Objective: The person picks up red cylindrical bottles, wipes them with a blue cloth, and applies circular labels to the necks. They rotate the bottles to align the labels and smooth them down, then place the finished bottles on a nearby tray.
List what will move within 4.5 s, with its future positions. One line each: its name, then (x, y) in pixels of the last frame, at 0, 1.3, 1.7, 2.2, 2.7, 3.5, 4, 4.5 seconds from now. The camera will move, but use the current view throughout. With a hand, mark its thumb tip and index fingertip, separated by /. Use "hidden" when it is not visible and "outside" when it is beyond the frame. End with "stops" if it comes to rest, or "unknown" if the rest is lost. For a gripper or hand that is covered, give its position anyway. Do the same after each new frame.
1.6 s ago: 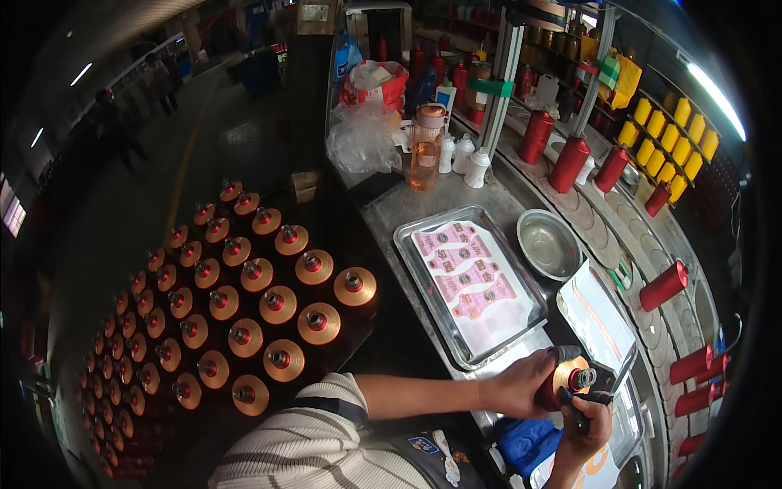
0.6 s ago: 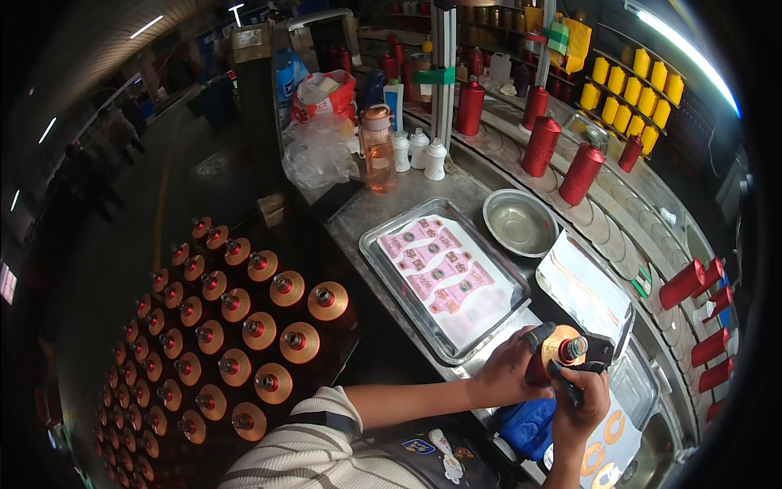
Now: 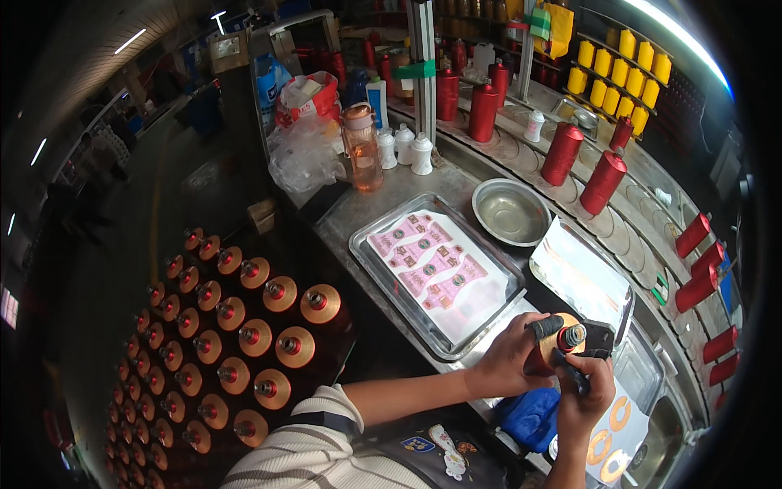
dark blue squeegee pad: (575, 370) (586, 393) (587, 367) (595, 319) (598, 330) (598, 316) (588, 373) (572, 372)
left hand: (547, 378)/(556, 319) (549, 382)/(539, 310) (548, 378)/(552, 315) (528, 379)/(548, 309) (539, 385)/(560, 319) (535, 386)/(559, 310) (545, 380)/(556, 322) (547, 373)/(538, 321)
right hand: (557, 376)/(568, 366) (580, 386)/(594, 378) (584, 354)/(595, 348) (590, 312)/(597, 307) (589, 325)/(597, 316) (590, 313)/(596, 304) (574, 381)/(580, 367) (554, 381)/(561, 359)

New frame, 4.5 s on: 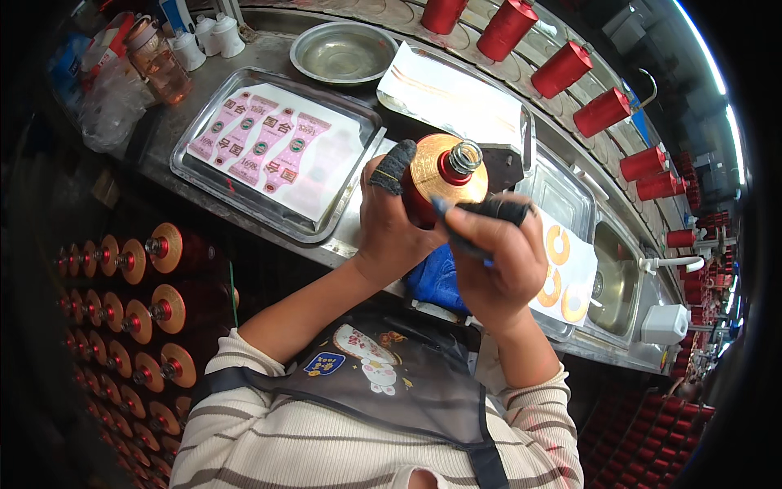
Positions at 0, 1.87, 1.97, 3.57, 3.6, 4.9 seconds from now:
red bottle with gold shoulder: (440, 183) (484, 243) (484, 248) (482, 238) stops
dark blue squeegee pad: (477, 220) hidden hidden (514, 352) (517, 349) (518, 334)
left hand: (448, 221)/(411, 161) (505, 229)/(465, 194) (503, 235)/(463, 201) (418, 199)/(390, 175) (394, 182)/(368, 168) (218, 80)/(211, 75)
right hand: (456, 236)/(452, 207) (451, 313)/(502, 251) (450, 309)/(502, 254) (497, 320)/(522, 258) (505, 316)/(529, 256) (511, 299)/(527, 253)

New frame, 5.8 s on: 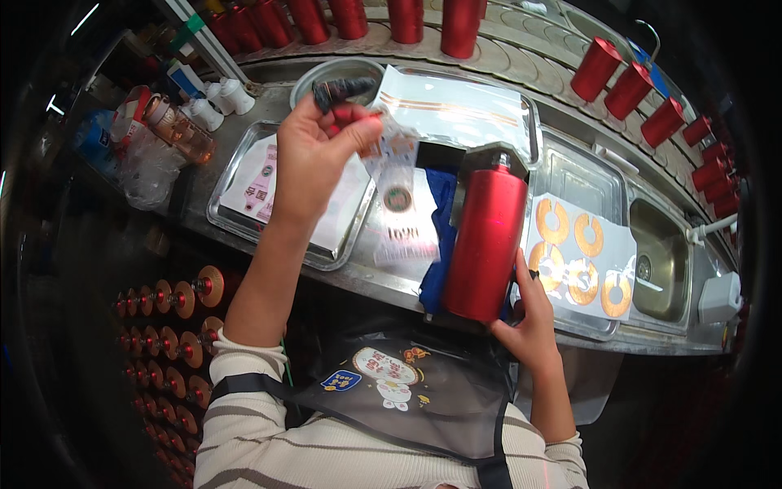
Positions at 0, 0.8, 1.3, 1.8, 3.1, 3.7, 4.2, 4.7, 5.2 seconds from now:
red bottle with gold shoulder: (486, 242) (490, 261) (481, 243) stops
hourglass-shaped 1698 label decal: (398, 196) (335, 97) (440, 178) (503, 262) (493, 247) stops
left hand: (377, 122)/(364, 97) (330, 75)/(322, 74) (392, 167)/(381, 146) (497, 188)/(494, 171) (476, 301)/(476, 207) (476, 311)/(490, 227) (472, 316)/(487, 226) (475, 302)/(473, 208) (471, 288)/(477, 203)
right hand: (491, 321)/(520, 250) (482, 340)/(520, 275) (489, 318)/(514, 248) (514, 301)/(526, 262) (495, 293)/(514, 224) (487, 277)/(505, 210) (483, 285)/(501, 213) (492, 276)/(518, 204) (497, 276)/(513, 209)

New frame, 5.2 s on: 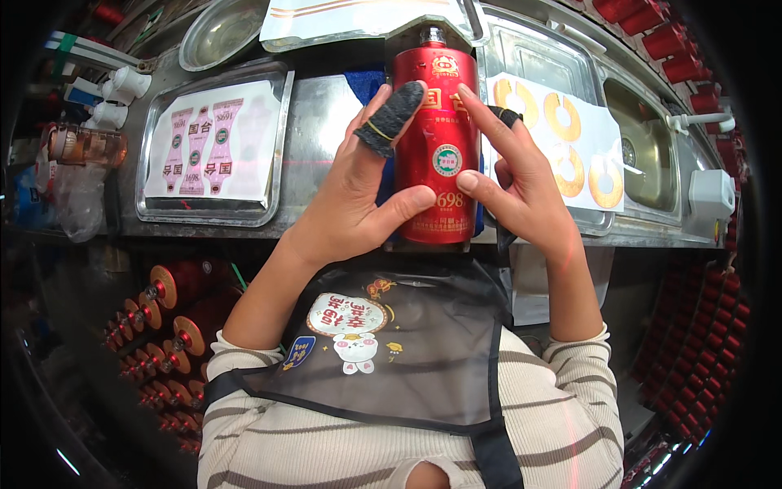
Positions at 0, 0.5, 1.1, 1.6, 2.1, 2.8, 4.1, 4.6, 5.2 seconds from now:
dark blue squeegee pad: hidden (489, 245) hidden hidden hidden hidden (491, 225) (495, 225) (508, 244)
left hand: (429, 203)/(411, 97) (434, 204)/(409, 92) (443, 210)/(419, 104) (440, 212)/(424, 109) unknown
right hand: (459, 182)/(463, 96) (446, 189)/(459, 95) (452, 194)/(458, 101) (444, 190)/(448, 100) (448, 184)/(452, 93) (456, 139)/(474, 90) (448, 171)/(453, 89) (447, 165)/(459, 84) (476, 172)/(482, 120)

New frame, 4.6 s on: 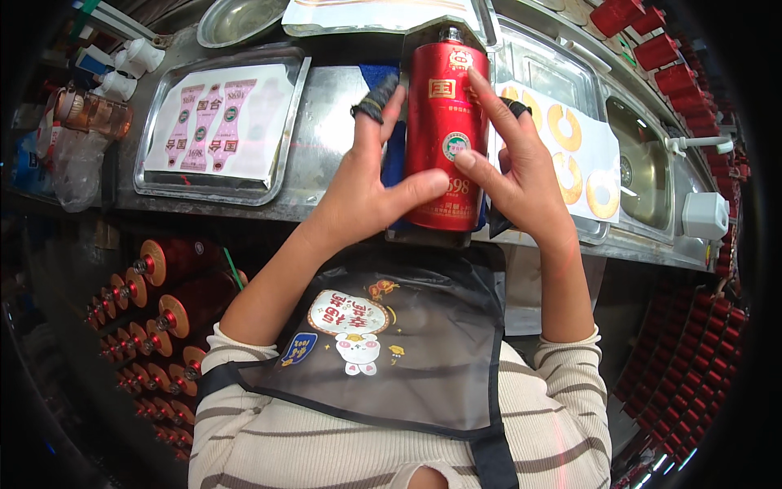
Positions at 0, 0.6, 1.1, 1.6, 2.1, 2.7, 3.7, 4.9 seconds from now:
dark blue squeegee pad: (499, 220) (509, 241) (529, 198) (542, 162) (511, 51) (481, 140) (493, 223) (418, 269)
left hand: (444, 178)/(391, 96) (429, 175)/(381, 104) (425, 195)/(386, 113) (440, 215)/(391, 122) (448, 235)/(398, 131) (444, 234)/(395, 131) (408, 208)/(380, 134) (360, 234)/(372, 190)
right hand: (456, 158)/(473, 82) (483, 167)/(490, 121) (467, 201)/(483, 139) (566, 135)/(543, 123) (496, 47)/(506, 25) (471, 131)/(485, 110) (462, 253)/(461, 236) (418, 295)/(392, 276)

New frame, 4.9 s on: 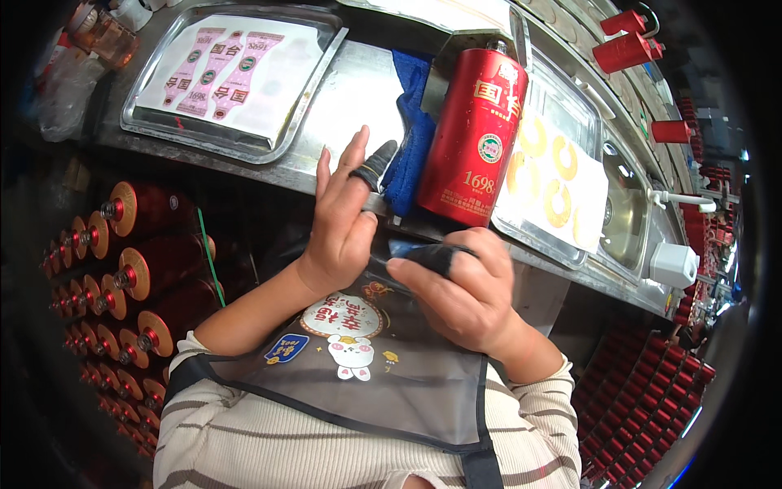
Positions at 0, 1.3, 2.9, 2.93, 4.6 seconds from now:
dark blue squeegee pad: (428, 258) (449, 248) (525, 201) (511, 204) (523, 204)
left hand: (361, 215)/(382, 172) (411, 181)/(417, 142) (464, 234)/(459, 195) (454, 238)/(450, 199) (393, 77)/(382, 71)
right hand: (420, 286)/(403, 261) (438, 271)/(433, 270) (537, 177)/(545, 177) (525, 180)/(532, 180) (526, 189)/(535, 188)

